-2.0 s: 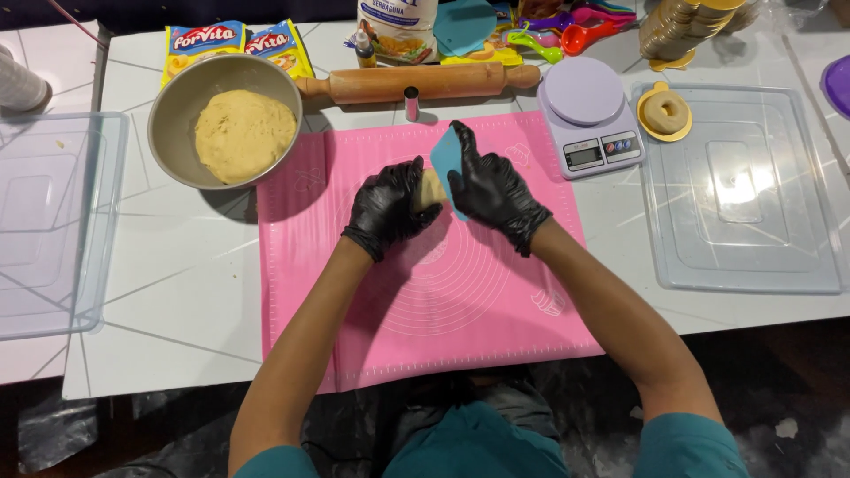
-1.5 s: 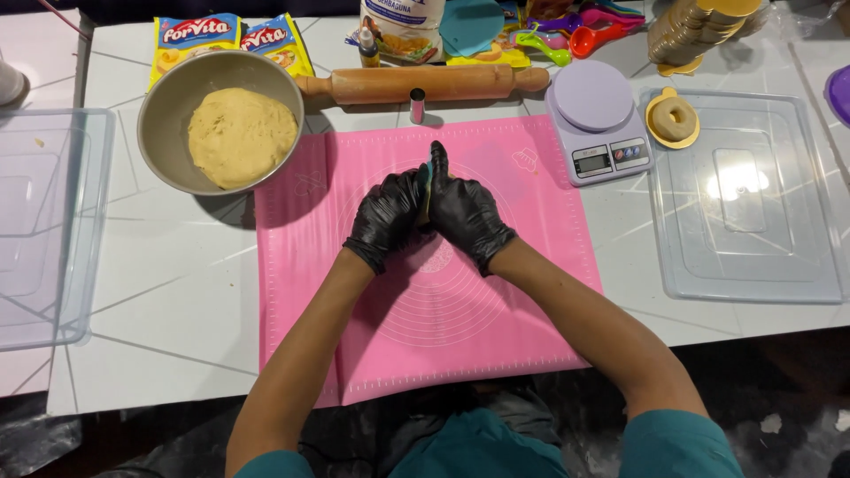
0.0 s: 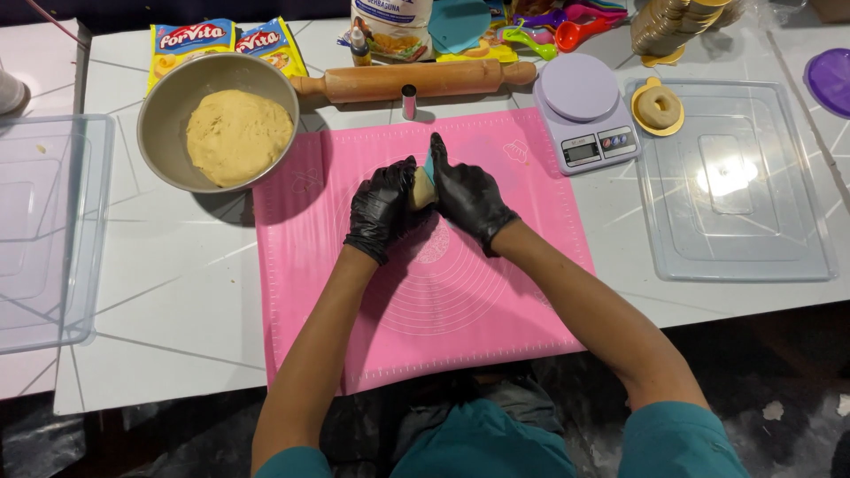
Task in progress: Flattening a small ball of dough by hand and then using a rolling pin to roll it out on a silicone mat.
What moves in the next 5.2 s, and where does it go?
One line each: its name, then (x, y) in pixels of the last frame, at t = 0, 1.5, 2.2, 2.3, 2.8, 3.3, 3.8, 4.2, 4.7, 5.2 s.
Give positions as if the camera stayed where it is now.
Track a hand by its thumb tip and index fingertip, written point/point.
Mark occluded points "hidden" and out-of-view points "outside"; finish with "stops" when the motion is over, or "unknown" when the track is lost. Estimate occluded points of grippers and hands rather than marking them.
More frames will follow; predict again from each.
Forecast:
blue dough scraper: (430, 173) (479, 137) (481, 139) (480, 141) (481, 132) (482, 122) stops
large dough piece: (420, 189) (335, 168) (249, 114) (239, 127) stops
wooden rolling pin: (413, 82) (413, 82) (413, 82) (413, 82) (413, 82) (413, 82) (419, 77) (433, 68) (453, 157) (454, 181)
left hand: (427, 211)/(410, 161) (327, 127)/(314, 122) (285, 89)/(251, 58) (333, 105)/(308, 75) (356, 149)/(343, 129) (355, 144)/(347, 129) (356, 143)/(348, 127) (359, 139)/(356, 127) (413, 145)/(369, 95) (414, 198)/(375, 145)
right hand: (433, 201)/(437, 149) (484, 124)/(498, 106) (484, 126)/(497, 102) (484, 131)/(494, 105) (474, 107)/(473, 102) (472, 101)/(467, 68) (451, 86)/(451, 45) (476, 92)/(486, 43) (492, 179)/(486, 130) (491, 187)/(498, 144)

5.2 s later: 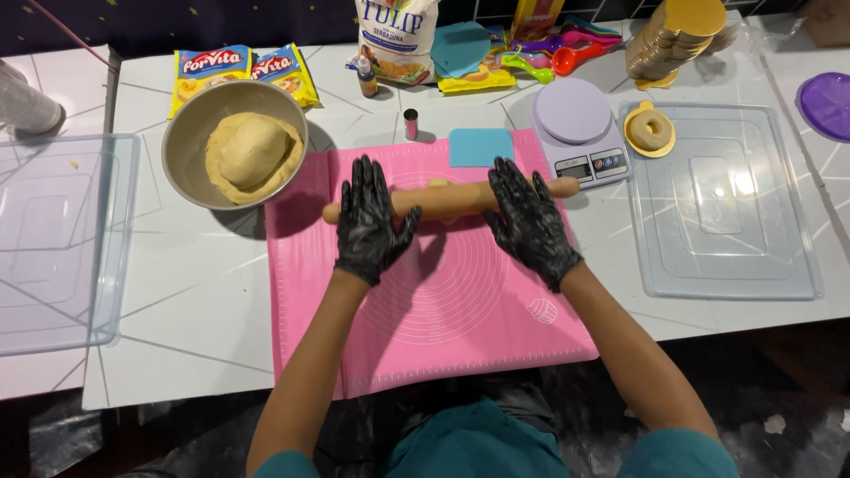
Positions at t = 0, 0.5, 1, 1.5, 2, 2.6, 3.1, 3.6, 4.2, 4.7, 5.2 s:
small dough piece: (440, 190) (440, 190) (445, 220) (445, 210) (444, 200) (443, 160) (408, 198) (401, 164) stops
wooden rolling pin: (452, 200) (445, 175) (453, 231) (449, 207) (448, 228) (410, 243) (395, 179) (417, 184) (420, 191) (425, 208) (421, 171)
left hand: (413, 217)/(377, 167) (397, 159)/(368, 124) (404, 262)/(386, 222) (410, 218)/(393, 189) (400, 223)/(408, 211) (354, 251)/(346, 219) (347, 209)/(323, 175) (386, 217)/(375, 167) (388, 194)/(359, 157) (392, 225)/(367, 185) (376, 139)/(340, 101)
right hand: (485, 208)/(491, 170) (463, 161)/(478, 129) (496, 254)/(489, 225) (427, 194)/(430, 173) (436, 177)/(442, 186) (447, 125)/(452, 139) (431, 234)/(425, 228) (450, 176)/(458, 136) (455, 182)/(464, 146) (452, 210)/(470, 164) (439, 130)/(461, 88)

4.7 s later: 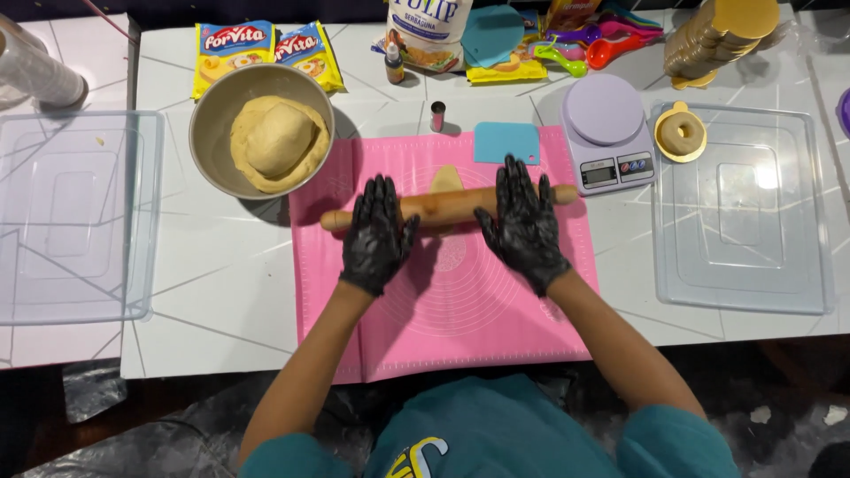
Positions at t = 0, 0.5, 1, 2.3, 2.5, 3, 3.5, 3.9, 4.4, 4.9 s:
wooden rolling pin: (449, 208) (445, 168) (448, 205) (451, 180) (453, 196) (457, 233) (454, 176) (453, 201) (456, 224) (453, 183)
left hand: (415, 223)/(393, 184) (403, 134)/(369, 95) (409, 214)/(386, 176) (417, 156)/(388, 122) (418, 191)/(395, 159) (410, 260)/(401, 240) (417, 142)/(388, 112) (418, 201)/(399, 165) (423, 243)/(406, 212) (408, 133)/(391, 110)
right hand: (476, 213)/(498, 169) (467, 128)/(491, 86) (478, 206)/(494, 164) (480, 156)/(500, 117) (482, 190)/(500, 149) (497, 257)/(507, 221) (476, 144)/(498, 109) (485, 198)/(499, 160) (488, 240)/(500, 198) (467, 152)/(489, 117)

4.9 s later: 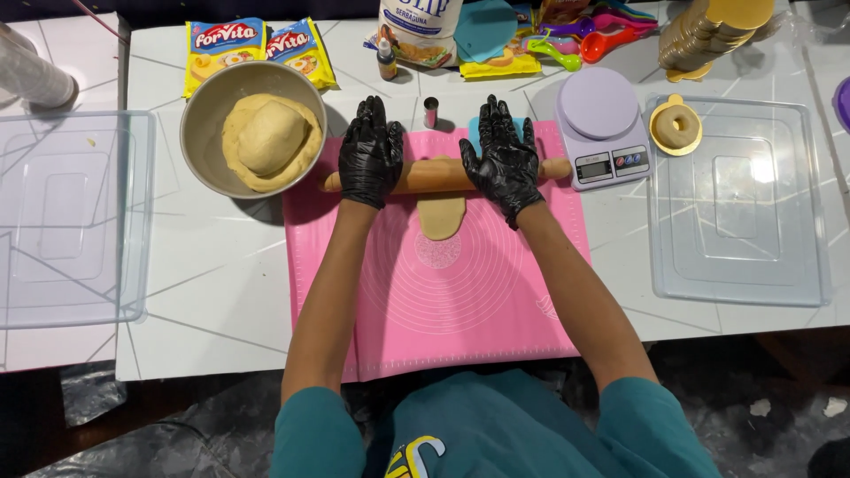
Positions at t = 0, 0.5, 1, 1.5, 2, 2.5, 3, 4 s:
wooden rolling pin: (446, 175) (446, 217) (444, 206) (442, 162) (441, 154) (445, 185) (445, 220) (448, 212)
left hand: (400, 125)/(382, 101) (403, 220)/(386, 188) (416, 203)/(382, 165) (391, 103)/(366, 73) (389, 90)/(363, 59) (408, 156)/(377, 118) (417, 237)/(391, 199) (406, 221)/(393, 184)
right hand: (460, 143)/(482, 107) (471, 235)/(480, 191) (461, 219)/(478, 167) (451, 120)/(469, 75) (452, 101)/(472, 64) (462, 166)/(482, 123) (472, 235)/(485, 194) (476, 211)/(484, 178)

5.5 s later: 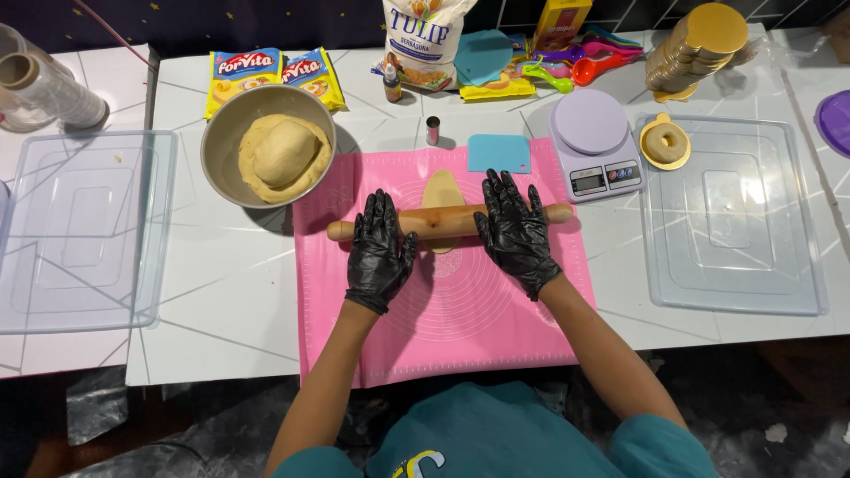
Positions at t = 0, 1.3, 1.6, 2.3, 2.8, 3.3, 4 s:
small dough piece: (444, 203) (442, 210) (441, 213) (435, 229) (436, 230) (436, 230) (447, 201)
wooden rolling pin: (449, 222) (443, 273) (444, 275) (444, 272) stops
left hand: (413, 235)/(390, 200) (420, 299)/(411, 267) (421, 298)/(411, 264) (421, 294)/(416, 251) stops
right hand: (478, 215)/(484, 181) (449, 183)/(454, 175) (440, 172)/(448, 167) (448, 220)/(447, 218) (459, 245)/(451, 243) (425, 226)/(427, 203) (446, 188)/(439, 175)

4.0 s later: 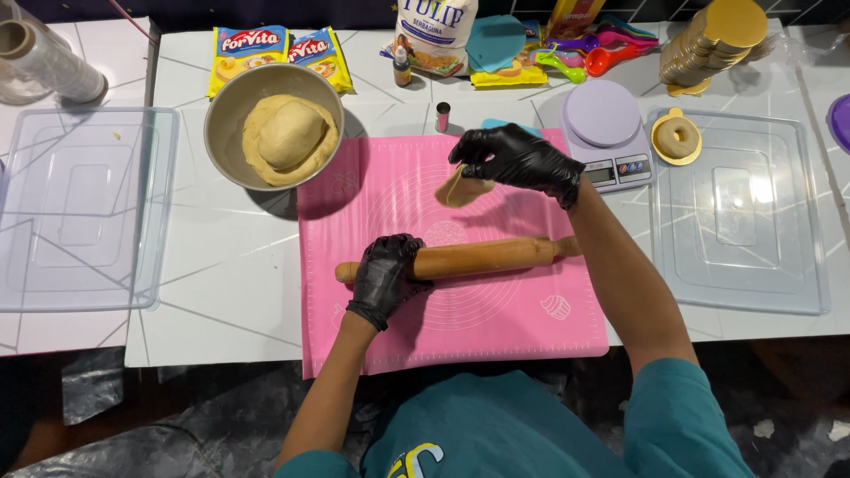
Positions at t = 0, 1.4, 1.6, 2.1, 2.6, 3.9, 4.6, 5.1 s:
wooden rolling pin: (457, 260) (459, 201) (459, 215) (454, 187) (458, 218) (464, 247) (456, 198) (452, 189)
left hand: (426, 281)/(424, 239) (422, 230)/(408, 189) (425, 242)/(407, 201) (412, 165)/(395, 169) (422, 226)/(402, 208) (420, 275)/(411, 229) (413, 230)/(400, 187) (409, 173)/(390, 176)
right hand: (458, 174)/(451, 161) (486, 218)/(491, 175) (492, 233)/(494, 187) (481, 162)/(491, 140) (490, 225)/(498, 187) (499, 253)/(506, 212) (491, 216)/(496, 172) (480, 169)/(505, 165)

